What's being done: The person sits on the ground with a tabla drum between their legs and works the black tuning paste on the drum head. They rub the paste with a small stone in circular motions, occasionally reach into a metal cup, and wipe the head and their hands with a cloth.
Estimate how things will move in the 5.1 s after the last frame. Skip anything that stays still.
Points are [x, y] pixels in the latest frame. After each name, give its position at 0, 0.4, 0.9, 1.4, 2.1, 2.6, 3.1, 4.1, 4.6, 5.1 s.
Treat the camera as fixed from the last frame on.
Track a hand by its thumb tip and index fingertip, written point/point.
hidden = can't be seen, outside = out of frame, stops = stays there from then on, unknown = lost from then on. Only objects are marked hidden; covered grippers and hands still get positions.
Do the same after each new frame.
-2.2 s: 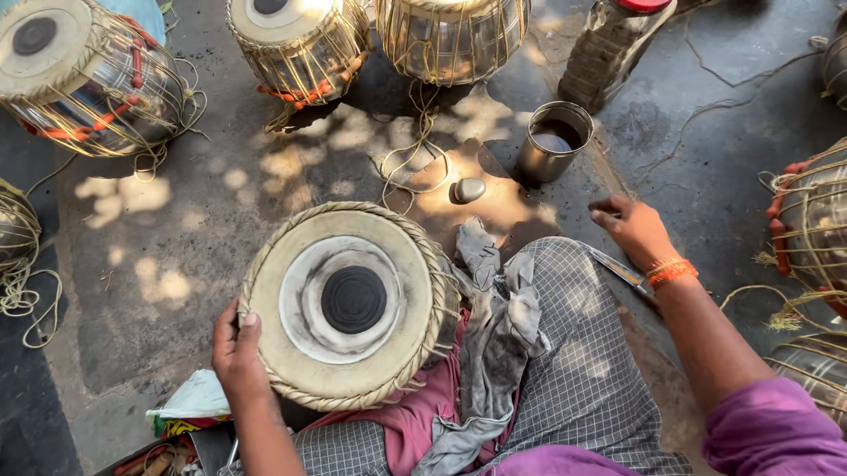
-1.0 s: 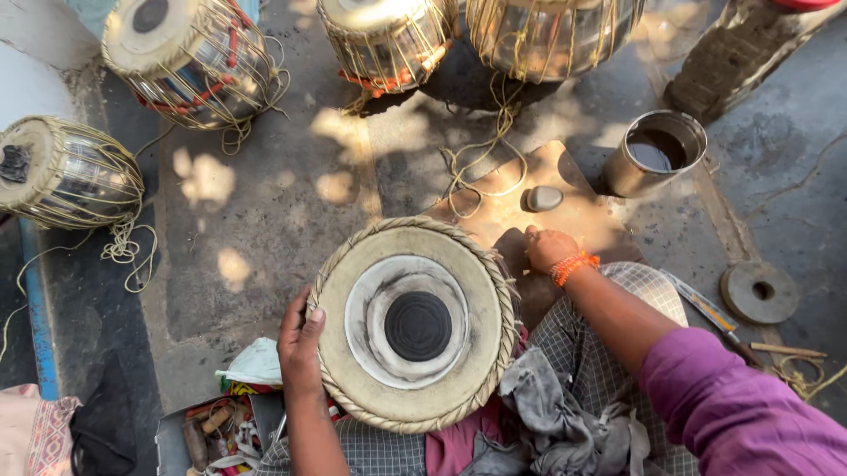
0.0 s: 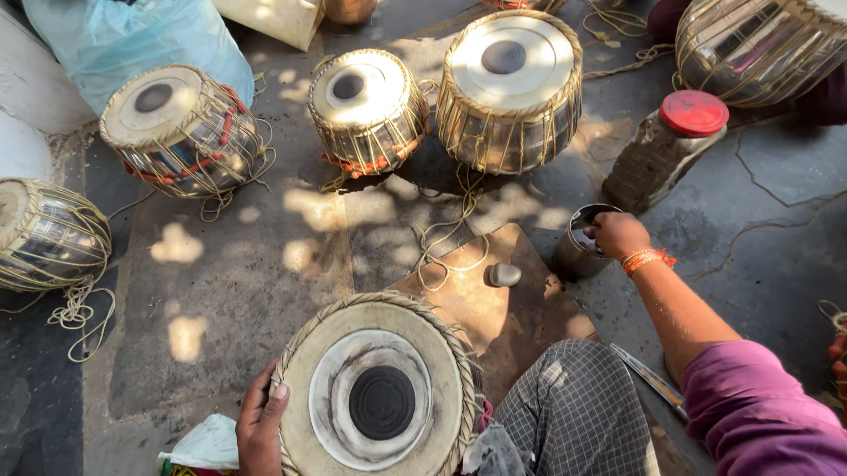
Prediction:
tabla drum with braided rim and grey-ringed black centre: [375, 390] [378, 369] [377, 378] [379, 378] [380, 386] [379, 386] [378, 384] [394, 413] stops
small flat scraping stone: [589, 233] hidden hidden hidden hidden [730, 142] [643, 203] [477, 320] [402, 372] [419, 377]
left hand: [283, 385]/[281, 357] [289, 364]/[284, 339] [286, 397]/[271, 375] [289, 398]/[277, 383] [302, 418]/[280, 404] [306, 416]/[280, 406] [299, 417]/[273, 407] [316, 366]/[306, 337] stops
right hand: [583, 223]/[591, 225] [584, 227]/[578, 224] [579, 230]/[579, 220] [591, 194]/[603, 210] [585, 200]/[598, 216] [709, 141]/[726, 125] [767, 74]/[778, 68] [473, 333]/[463, 315] [409, 375]/[398, 363] [426, 385]/[423, 373]

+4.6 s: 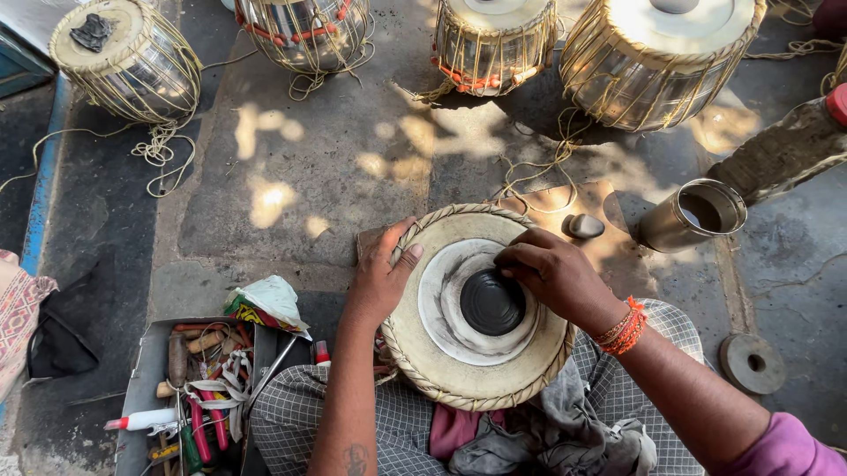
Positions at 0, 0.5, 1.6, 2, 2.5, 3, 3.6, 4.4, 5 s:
tabla drum with braided rim and grey-ringed black centre: [474, 307] [476, 307] [487, 303] [483, 301] [491, 306] [491, 306] [477, 291] [479, 310] [479, 310]
small flat scraping stone: [503, 270] [515, 281] outside outside [545, 241] [516, 260] [504, 343] [537, 259] [487, 260]
left hand: [419, 247]/[410, 221] [419, 245]/[410, 218] [435, 222]/[425, 204] [426, 222]/[418, 208] [437, 231]/[428, 213] [440, 234]/[429, 216] [415, 218]/[411, 206] [427, 233]/[427, 208] [431, 233]/[432, 208]
right hand: [509, 274]/[501, 261] [521, 289]/[519, 278] [723, 206]/[729, 177] outside [542, 253]/[536, 235] [523, 266]/[515, 253] [508, 357]/[504, 342] [530, 269]/[529, 253] [493, 266]/[487, 253]

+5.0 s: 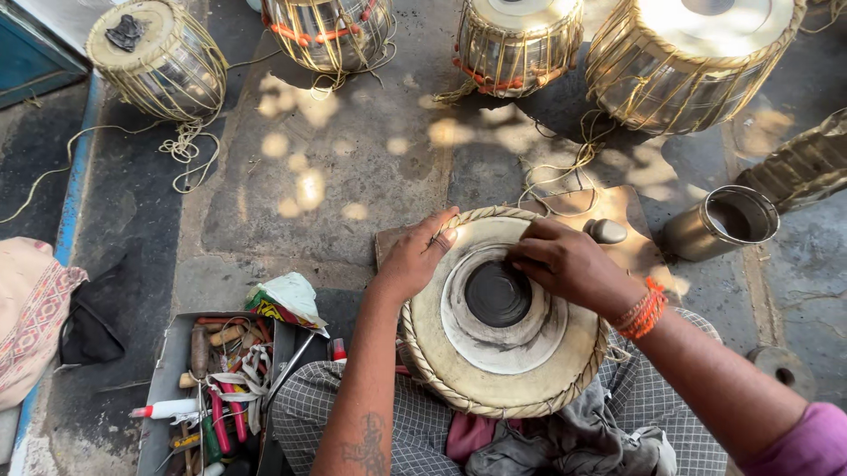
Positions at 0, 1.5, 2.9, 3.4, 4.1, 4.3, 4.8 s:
small flat scraping stone: [511, 262] [491, 269] [544, 243] [518, 260] [516, 270] [515, 268] [508, 271]
left hand: [454, 233]/[454, 209] [467, 238]/[459, 208] [329, 445]/[313, 446] outside unknown
right hand: [516, 268]/[511, 255] [500, 272]/[491, 260] [533, 260]/[532, 251] [530, 268]/[525, 255] [525, 280]/[522, 266] [518, 277]/[515, 264] [514, 275]/[505, 262]

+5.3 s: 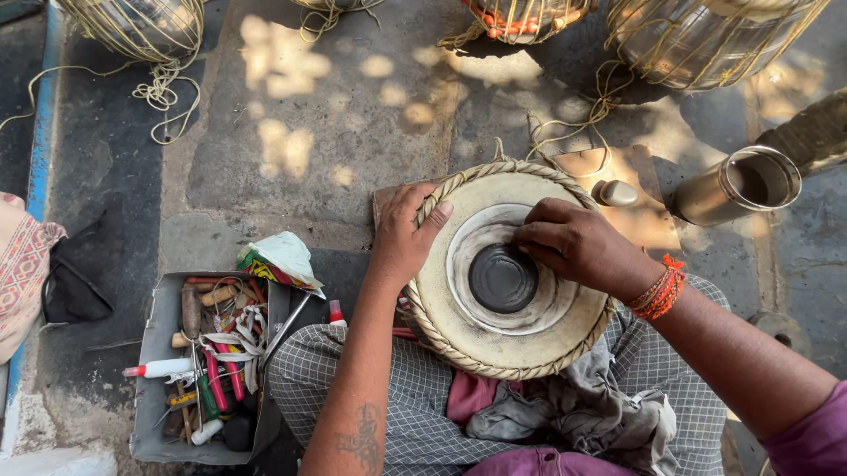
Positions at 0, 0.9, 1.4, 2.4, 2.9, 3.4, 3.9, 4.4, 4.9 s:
tabla drum with braided rim and grey-ringed black centre: [510, 271] [499, 267] [504, 269] [497, 256] stops
small flat scraping stone: [520, 246] [547, 223] [522, 239] hidden hidden hidden hidden hidden hidden
long knife with wooden handle: hidden hidden hidden hidden hidden [166, 346] outside outside outside
left hand: [449, 205]/[435, 188] [413, 199]/[389, 179] [432, 204]/[424, 184] [289, 409]/[282, 405] [267, 384]/[261, 393] [158, 421]/[176, 421] [763, 337]/[740, 348] [823, 308]/[793, 305] [618, 153]/[605, 119]
right hand: [524, 254]/[515, 239] [548, 232]/[549, 215] [525, 246]/[515, 231] unknown

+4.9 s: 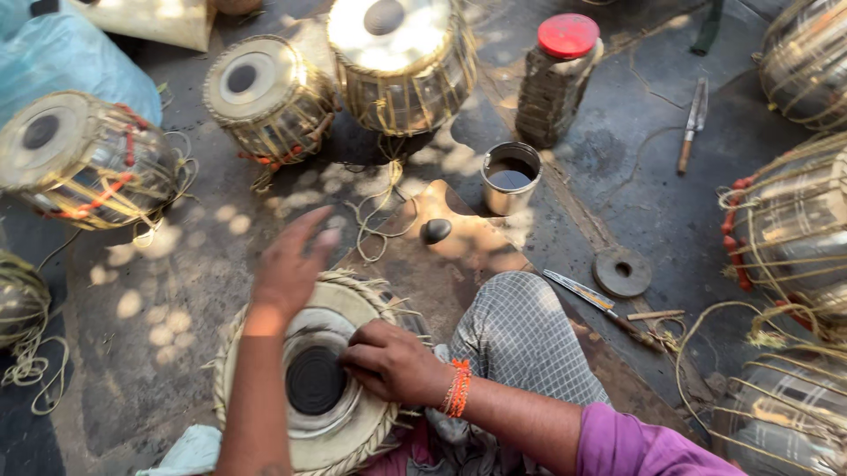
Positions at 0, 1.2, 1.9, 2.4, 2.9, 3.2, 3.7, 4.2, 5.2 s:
small flat scraping stone: hidden [324, 340] [364, 372] [336, 311] [333, 323] [364, 331] [333, 300] [380, 307] [338, 399]
left hand: [346, 245]/[334, 219] [265, 324]/[267, 301] [265, 321]/[265, 300] [259, 317]/[259, 303] [266, 321]/[272, 307] [264, 322]/[270, 309] [229, 340]/[231, 356] [264, 348]/[256, 317] [239, 341]/[244, 327]
right hand: [352, 374]/[345, 358] [332, 343]/[319, 336] [370, 380]/[362, 369] [338, 314]/[334, 304] [340, 326]/[329, 320] [371, 340]/[363, 331] [339, 306]/[336, 297] [382, 311]/[378, 304] [347, 402]/[334, 391]

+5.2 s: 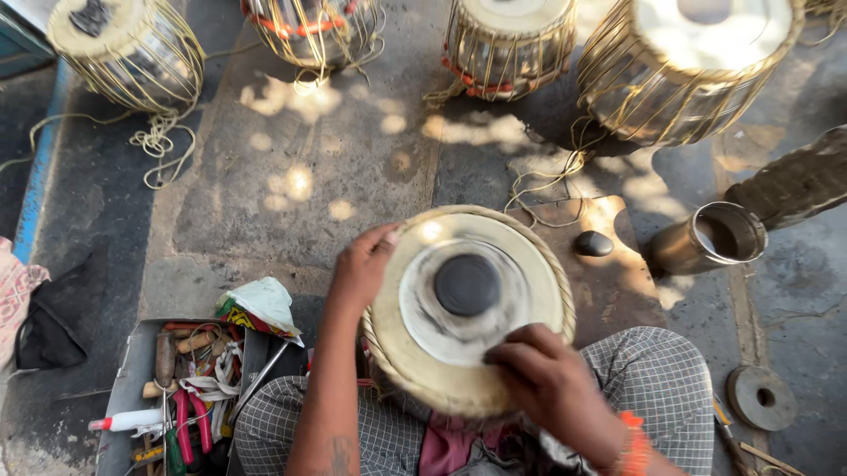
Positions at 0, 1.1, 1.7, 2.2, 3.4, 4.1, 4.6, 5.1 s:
tabla drum with braided rim and grey-ringed black centre: [468, 309] [489, 332] [481, 321] [468, 315] [482, 330] [453, 316] [481, 316] [481, 326]
small flat scraping stone: [491, 358] [491, 284] [498, 374] [513, 293] [505, 309] [501, 292] [513, 292] [501, 303]
left hand: [392, 238]/[394, 227] [436, 255]/[431, 231] [411, 245]/[409, 232] [412, 244]/[405, 223] [427, 262]/[419, 232] [385, 261]/[352, 249] [433, 266]/[412, 223] [429, 275]/[408, 235]
right hand: [498, 366]/[493, 348] [499, 288]/[491, 275] [503, 380]/[500, 365] [515, 303]/[515, 288] [509, 316]/[505, 302] [501, 306]/[499, 291] [516, 297]/[513, 283] [508, 312]/[499, 295]

